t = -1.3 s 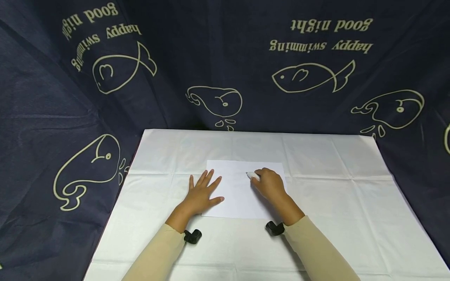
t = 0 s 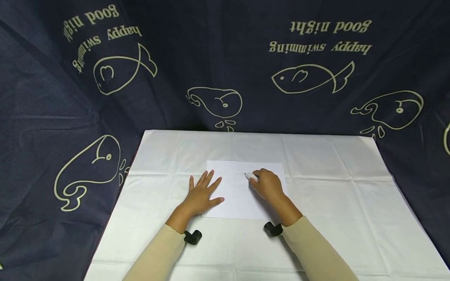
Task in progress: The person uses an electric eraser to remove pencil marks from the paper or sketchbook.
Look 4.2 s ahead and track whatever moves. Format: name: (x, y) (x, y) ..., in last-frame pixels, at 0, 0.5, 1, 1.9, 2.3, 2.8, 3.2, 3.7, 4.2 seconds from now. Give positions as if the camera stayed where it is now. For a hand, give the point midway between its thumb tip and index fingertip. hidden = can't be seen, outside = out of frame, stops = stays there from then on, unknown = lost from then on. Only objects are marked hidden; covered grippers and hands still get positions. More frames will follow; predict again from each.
white electric eraser: (252, 176) (242, 179) (245, 181) (240, 182) (237, 182) (238, 183) (240, 184) (241, 183) (243, 178)
right hand: (255, 177) (245, 180) (247, 183) (243, 183) (241, 183) (241, 183) (243, 184) (245, 183) (247, 178)

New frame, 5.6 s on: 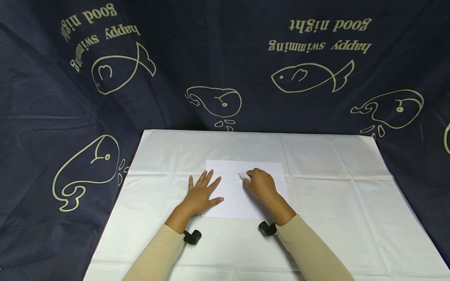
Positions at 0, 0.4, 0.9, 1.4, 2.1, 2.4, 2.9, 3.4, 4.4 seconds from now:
white electric eraser: (245, 176) (250, 176) (250, 176) (253, 180) (248, 183) (257, 177) (255, 177) (258, 176) (280, 183)
white sheet of paper: (245, 189) (245, 189) (245, 189) (245, 189) (245, 189) (245, 189) (245, 189) (241, 188) (234, 186)
right hand: (250, 177) (253, 176) (254, 177) (256, 180) (253, 183) (261, 178) (260, 177) (261, 177) (284, 179)

